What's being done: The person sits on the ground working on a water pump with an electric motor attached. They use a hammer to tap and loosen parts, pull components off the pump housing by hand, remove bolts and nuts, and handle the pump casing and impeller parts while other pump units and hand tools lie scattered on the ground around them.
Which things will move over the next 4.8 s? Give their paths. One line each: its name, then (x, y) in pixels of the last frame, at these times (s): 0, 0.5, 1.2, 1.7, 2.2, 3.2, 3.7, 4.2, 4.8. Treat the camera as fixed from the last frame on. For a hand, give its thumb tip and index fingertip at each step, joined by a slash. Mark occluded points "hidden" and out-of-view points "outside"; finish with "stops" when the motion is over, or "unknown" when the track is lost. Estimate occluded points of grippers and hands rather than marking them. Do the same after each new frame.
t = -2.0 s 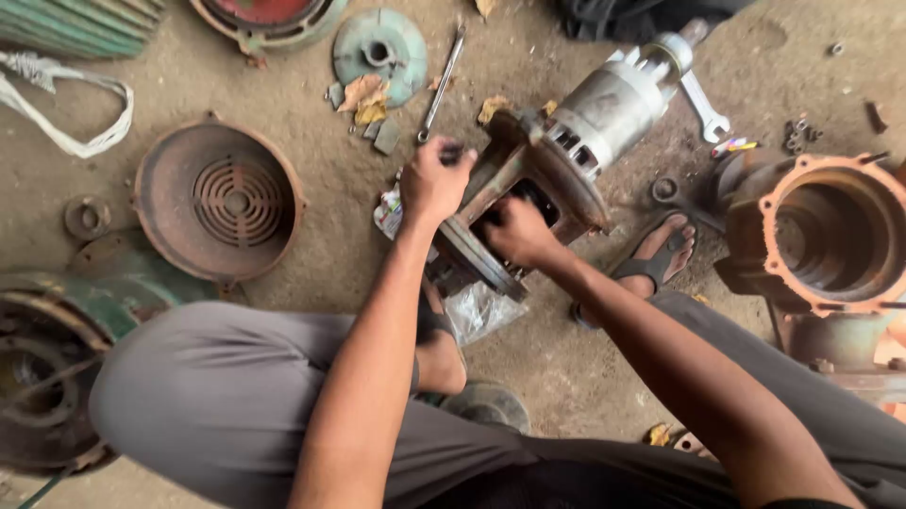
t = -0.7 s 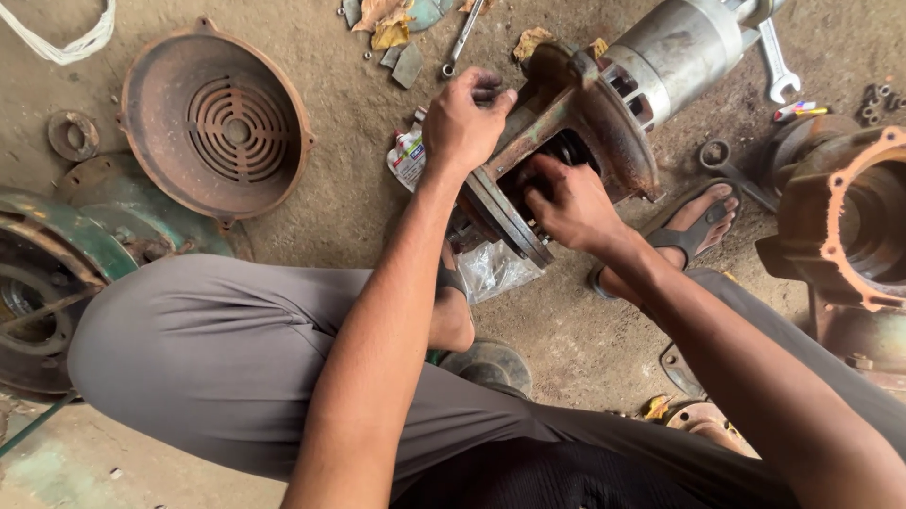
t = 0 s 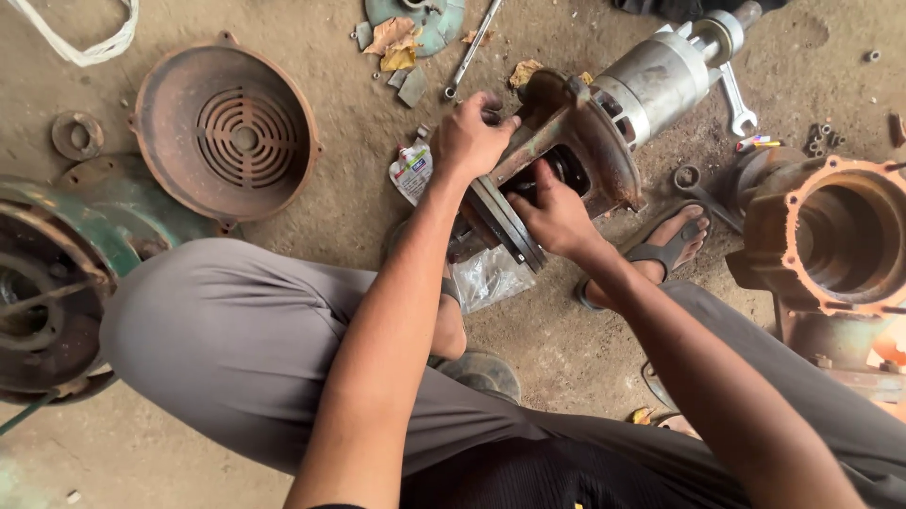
left hand: (517, 120)/(496, 103) (509, 109)/(495, 92) (521, 120)/(498, 96) (519, 118)/(497, 89) (510, 121)/(493, 93) (511, 129)/(493, 94) (511, 135)/(493, 101) stops
right hand: (515, 197)/(527, 174) (518, 200)/(526, 183) (503, 192)/(508, 169) (502, 196)/(492, 181) (517, 207)/(514, 189) (512, 208)/(515, 206) (538, 214)/(532, 200) (503, 202)/(506, 198) (516, 198)/(520, 204)

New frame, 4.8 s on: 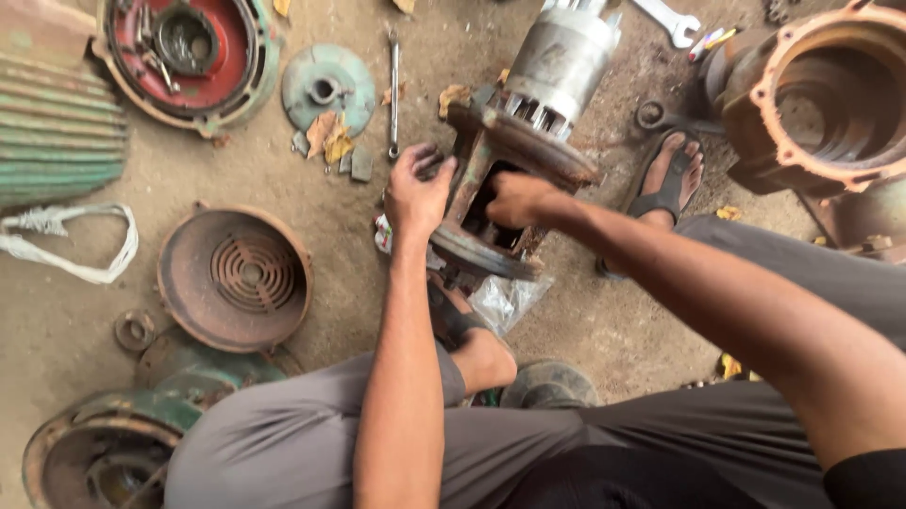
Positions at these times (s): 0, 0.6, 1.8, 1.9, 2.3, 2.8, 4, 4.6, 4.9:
left hand: (454, 163)/(435, 147) (456, 165)/(434, 149) (458, 158)/(438, 146) (459, 152)/(442, 141) (466, 149)/(441, 131) (464, 144)/(441, 136) (421, 154)/(415, 151) (425, 156)/(417, 153) (430, 157)/(420, 152)
right hand: (494, 209)/(503, 211) (493, 208)/(495, 198) (471, 216)/(489, 214) (470, 219)/(482, 215) (470, 207)/(480, 204) (470, 216)/(485, 214) (484, 216)/(482, 214) (484, 233)/(471, 220) (487, 232)/(479, 221)

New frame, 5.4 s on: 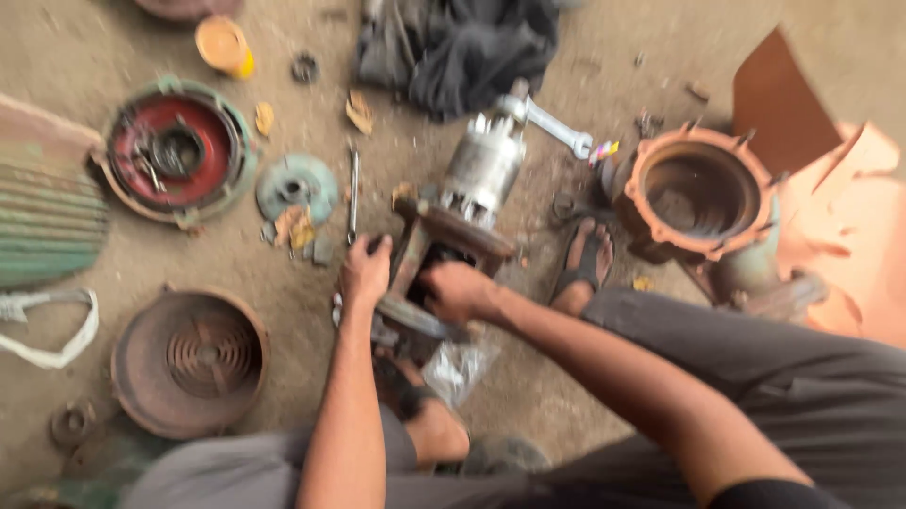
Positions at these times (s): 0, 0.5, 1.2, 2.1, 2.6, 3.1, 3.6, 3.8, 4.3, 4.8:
dark grey cloth rag: (460, 51) (460, 51) (460, 51) (346, 118) (269, 165) (279, 72) (207, 52) (283, 87) (277, 150) (314, 150)
left hand: (388, 236)/(377, 235) (374, 214)/(364, 216) (271, 195)/(288, 188) (253, 150)/(274, 129) (331, 131)/(297, 116) (333, 26)/outside (206, 50)/(263, 27) (279, 57)/(298, 30) (248, 94)/(293, 65) (328, 123)/(354, 93)
right hand: (434, 302)/(423, 291) (469, 279)/(442, 266) (558, 56)/(566, 12) unknown

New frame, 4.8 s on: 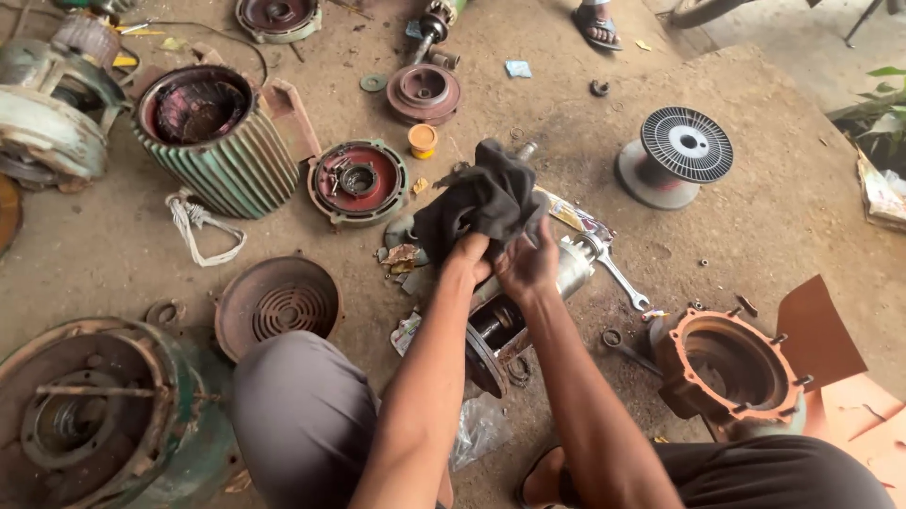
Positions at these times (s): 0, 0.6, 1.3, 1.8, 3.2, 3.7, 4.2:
dark grey cloth rag: (478, 205) (471, 200) (489, 221) (489, 196) (476, 207) (541, 209) (596, 210)
left hand: (496, 194)/(513, 189) (495, 197)/(515, 196) (488, 213)/(503, 207) (512, 190)/(521, 191) (472, 207)/(505, 210) (453, 201)/(467, 195) (435, 261)/(425, 255)
right hand: (548, 203)/(492, 202) (512, 198)/(521, 165) (500, 250)/(490, 249) (511, 251)/(523, 228) (501, 201)/(509, 192) unknown

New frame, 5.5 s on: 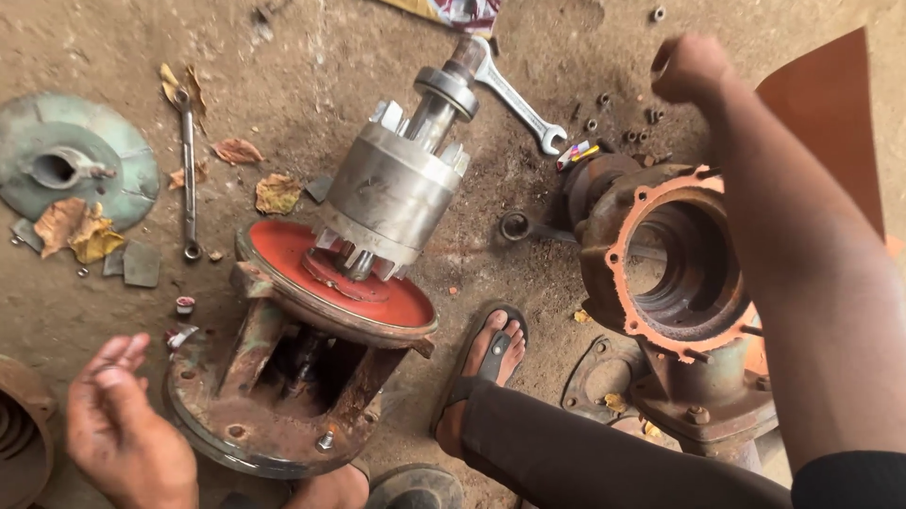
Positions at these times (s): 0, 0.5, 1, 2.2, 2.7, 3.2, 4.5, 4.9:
small steel hex nut: (658, 14) (658, 14) hidden hidden hidden hidden outside outside
left hand: (114, 368)/(125, 348) (104, 366)/(138, 335) (105, 369)/(143, 338) (142, 348)/(167, 321) (155, 330)/(176, 308) (169, 315)/(182, 301) outside/(48, 506) outside/(87, 459)

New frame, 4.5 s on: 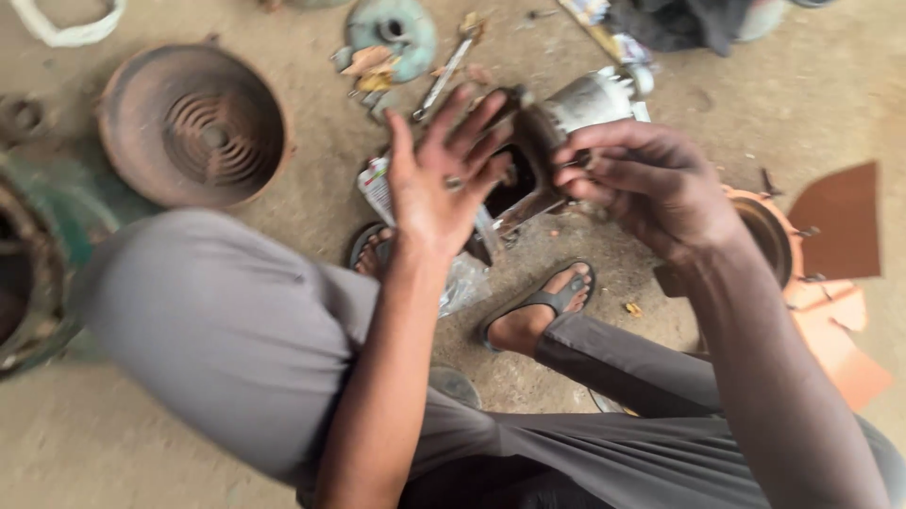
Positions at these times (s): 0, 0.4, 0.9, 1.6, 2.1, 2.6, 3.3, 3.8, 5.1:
left hand: (386, 114)/(463, 93) (392, 114)/(468, 96) (388, 104)/(430, 105) (449, 86)/(455, 100) (453, 87)/(457, 105) (457, 87)/(458, 105) stops
right hand: (602, 165)/(583, 142) (585, 153)/(564, 140) (570, 158)/(554, 141) (497, 187)/(484, 175) (493, 187)/(486, 182) (497, 190)/(484, 178) (496, 189)/(485, 177) (498, 190)/(487, 181) (497, 188)/(488, 171)

